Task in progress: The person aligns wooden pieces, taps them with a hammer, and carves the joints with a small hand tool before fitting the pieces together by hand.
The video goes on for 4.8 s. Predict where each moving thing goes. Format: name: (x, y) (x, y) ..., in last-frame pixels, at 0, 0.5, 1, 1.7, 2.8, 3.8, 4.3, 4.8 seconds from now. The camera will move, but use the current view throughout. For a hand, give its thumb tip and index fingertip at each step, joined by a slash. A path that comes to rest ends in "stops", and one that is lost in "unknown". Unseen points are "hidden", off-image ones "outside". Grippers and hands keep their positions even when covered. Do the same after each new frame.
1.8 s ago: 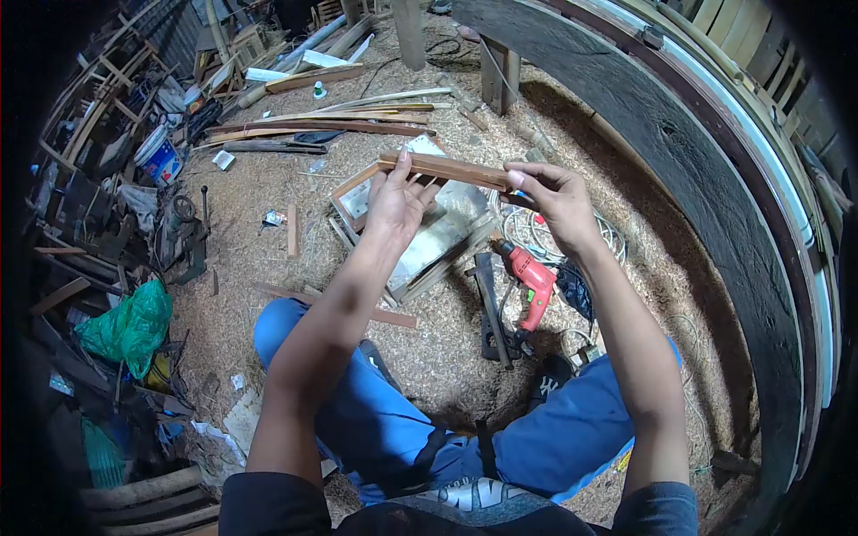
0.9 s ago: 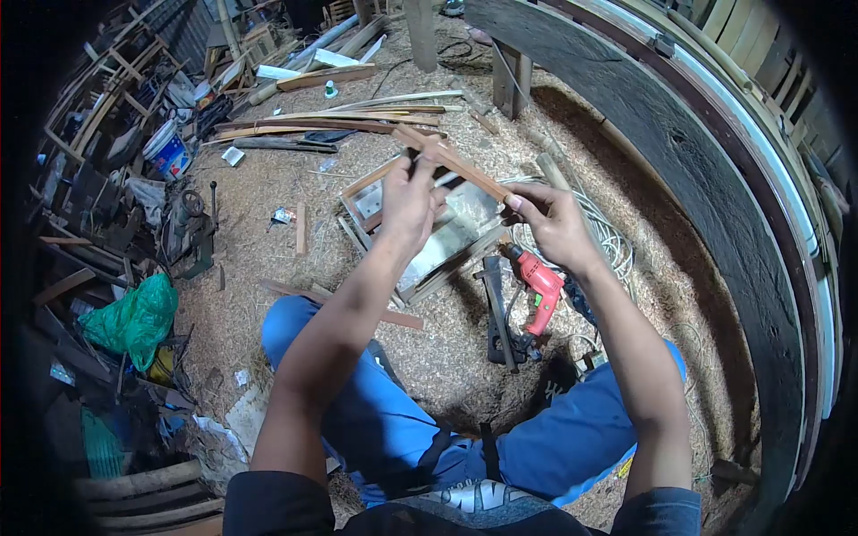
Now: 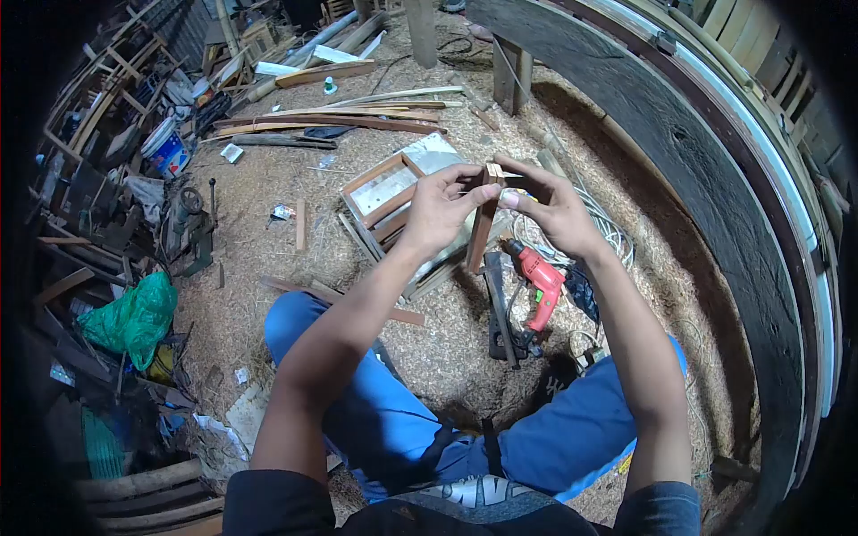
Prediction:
pair of reddish-brown wooden slats: (484, 218) (500, 191) (478, 213) (500, 193) (460, 206) (459, 211) (463, 214) (465, 222)
left hand: (492, 185)/(492, 170) (502, 184)/(500, 177) (474, 165)/(485, 173) (499, 213)/(494, 180) (459, 215)/(457, 193) (464, 223)/(455, 200) (462, 226)/(458, 203) (466, 232)/(460, 211)
right hand: (502, 193)/(494, 162) (497, 197)/(509, 176) (530, 177)/(529, 177) (501, 192)/(504, 167) (459, 211)/(462, 186) (463, 218)/(461, 195) (467, 220)/(467, 197) (469, 230)/(467, 206)

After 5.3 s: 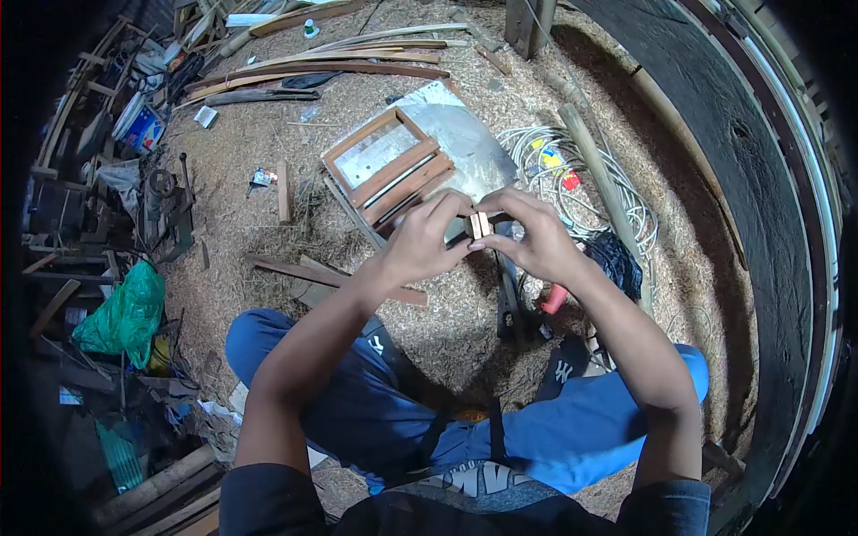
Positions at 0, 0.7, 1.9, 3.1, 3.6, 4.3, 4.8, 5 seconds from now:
pair of reddish-brown wooden slats: (480, 225) (488, 205) (461, 180) (452, 181) (461, 180) (463, 174) (461, 196) (472, 198)
small square wood chip: hidden hidden hidden hidden hidden (526, 128) (499, 164) (496, 182)
left hand: (477, 238)/(467, 207) (477, 220)/(478, 187) (458, 198)/(446, 165) (450, 201)/(435, 171) (460, 206)/(449, 169) (471, 185)/(459, 158) (469, 205)/(449, 177) (472, 211)/(458, 184)
right hand: (480, 246)/(483, 209) (493, 215)/(496, 187) (528, 115)/(528, 110) (526, 112)/(530, 110) (520, 104)/(525, 102) (524, 126)/(520, 119) (499, 174)/(494, 144) (497, 192)/(494, 160)

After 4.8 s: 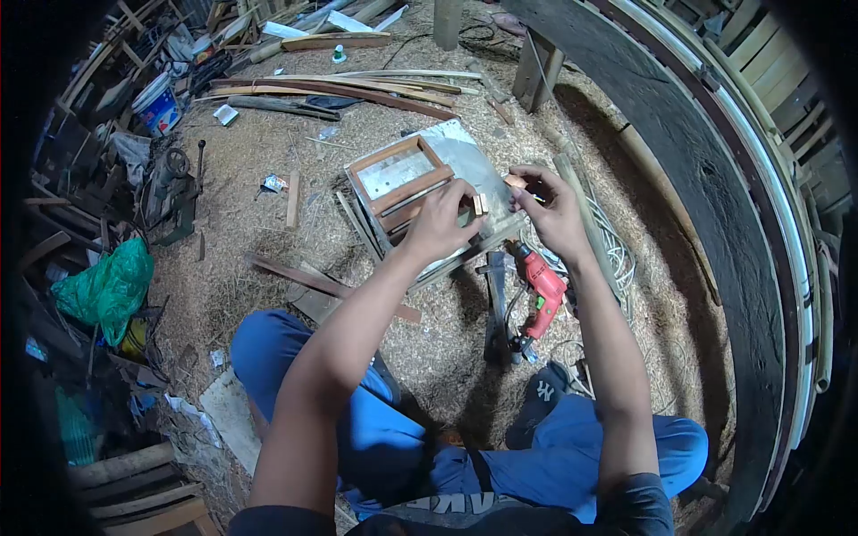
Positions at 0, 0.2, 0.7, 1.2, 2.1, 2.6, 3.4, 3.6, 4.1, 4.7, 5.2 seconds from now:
pair of reddish-brown wooden slats: (479, 206) (486, 211) (494, 211) (484, 216) (488, 215) (492, 219) (478, 212) (478, 212) (474, 209) (475, 262) (483, 317)
small square wood chip: (515, 181) (512, 194) (512, 210) hidden hidden hidden (501, 214) (495, 210) hidden hidden hidden
left hand: (485, 214)/(471, 190) (485, 221)/(476, 197) (488, 221)/(482, 200) (482, 226)/(477, 203) (484, 227)/(482, 200) (489, 232)/(490, 202) (479, 220)/(475, 194) (478, 220)/(475, 196) (475, 216)/(472, 187) (486, 244)/(487, 218) (490, 299)/(494, 273)
right hand: (514, 189)/(512, 165) (512, 202)/(511, 177) (511, 206)/(508, 189) (486, 226)/(488, 198) (497, 224)/(494, 200) (496, 228)/(495, 202) (503, 216)/(501, 203) (499, 208)/(499, 201) (486, 210)/(485, 195) (488, 241)/(490, 223) (497, 295)/(497, 267)

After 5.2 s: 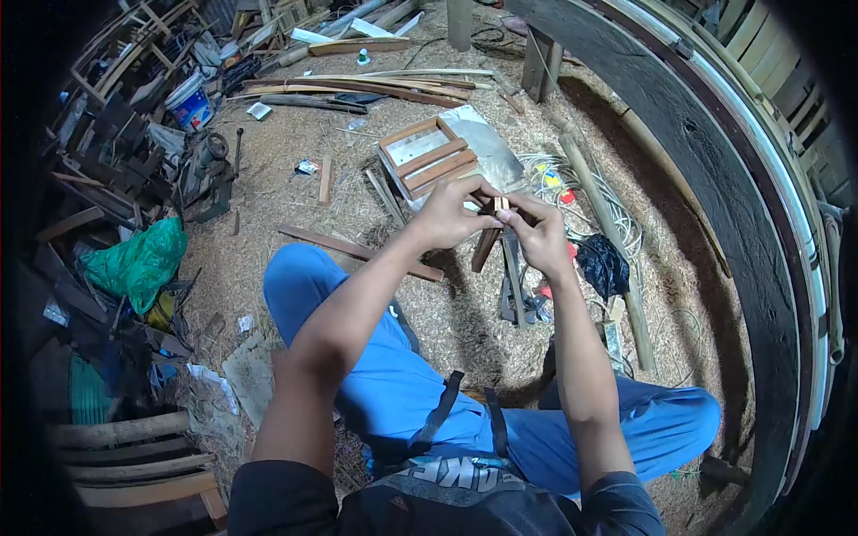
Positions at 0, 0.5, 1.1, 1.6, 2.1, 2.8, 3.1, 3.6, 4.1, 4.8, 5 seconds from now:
pair of reddish-brown wooden slats: (489, 234) (498, 246) (500, 232) (426, 213) (364, 226) (299, 214) (302, 208) (298, 208) (298, 212) (291, 204) (317, 194)
small square wood chip: hidden hidden hidden (494, 193) (471, 177) (481, 186) stops
long thin grayish stick: hidden hidden hidden hidden hidden hidden hidden hidden (358, 197) (333, 155) (368, 131)
left hand: (495, 218)/(497, 197) (509, 234)/(511, 206) (502, 232)/(502, 204) (437, 201)/(427, 179) (371, 221)/(362, 205) (306, 215)/(294, 206) (307, 211)/(297, 203) (304, 210)/(293, 203) (303, 213)/(292, 206) (294, 199)/(283, 197) (318, 188)/(302, 185)
right hand: (500, 212)/(499, 192) (515, 223)/(514, 207) (507, 223)/(508, 209) (486, 190)/(487, 177) (462, 175)/(467, 168) (341, 209)/(344, 201) (334, 210)/(336, 200) (342, 193)/(342, 194) (353, 189)/(354, 187) (332, 150)/(343, 136) (362, 129)/(376, 117)

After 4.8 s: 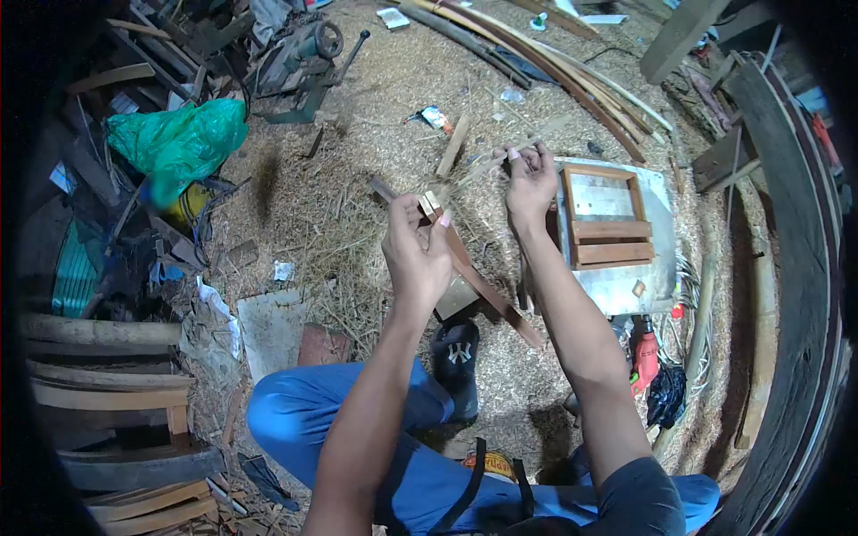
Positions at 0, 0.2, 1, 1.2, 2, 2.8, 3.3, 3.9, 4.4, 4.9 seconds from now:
pair of reddish-brown wooden slats: (436, 217) (494, 242) (663, 307) (672, 307) (649, 298) stops
long thin grayish stick: (507, 153) (588, 171) (718, 313) (685, 302) (670, 296) (738, 302) (745, 311) (741, 314) (739, 317) (734, 322)
left hand: (443, 211)/(426, 197) (500, 233)/(478, 213) (664, 323)/(664, 295) (669, 320)/(675, 293) (644, 306)/(653, 277) (647, 306)/(650, 281) (651, 307)/(656, 284) (638, 304)/(654, 279) (645, 301)/(659, 282) (646, 305)/(662, 284)
right hand: (512, 147)/(531, 134) (586, 168)/(603, 157) (714, 303)/(716, 295) (674, 303)/(673, 285) (654, 307)/(662, 284) (739, 297)/(727, 285) (748, 303)/(739, 300) (735, 304)/(750, 304) (733, 305)/(749, 313) (731, 310)/(748, 314)

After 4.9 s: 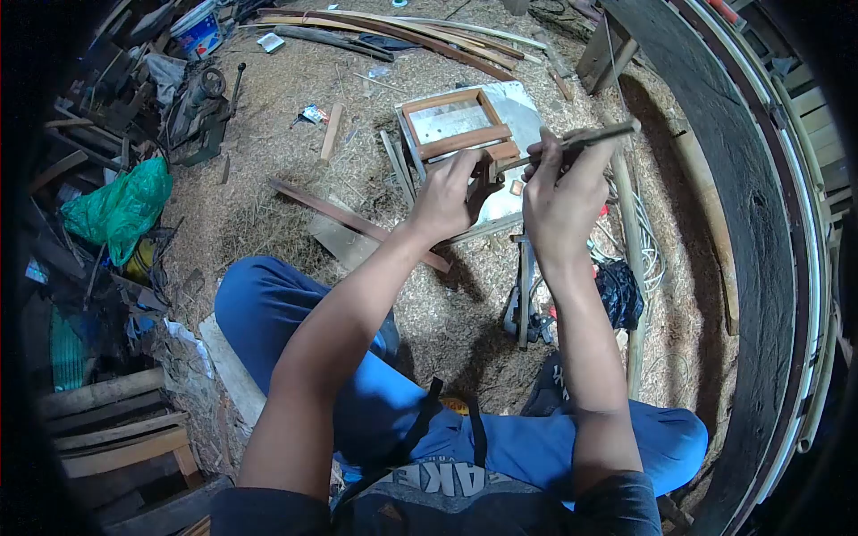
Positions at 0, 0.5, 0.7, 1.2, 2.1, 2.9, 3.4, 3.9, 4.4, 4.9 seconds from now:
long thin grayish stick: (560, 146) (551, 136) (538, 142) (535, 193) (560, 180) (522, 159) (519, 165) (537, 161) (585, 144) (581, 137)
right hand: (549, 136)/(575, 131) (534, 131)/(564, 118) (519, 139)/(543, 127) (516, 174)/(531, 175) (546, 157)/(565, 161) (488, 182)/(498, 158) (492, 180)/(500, 153) (500, 174)/(506, 149) (615, 135)/(593, 132) (570, 126)/(569, 128)

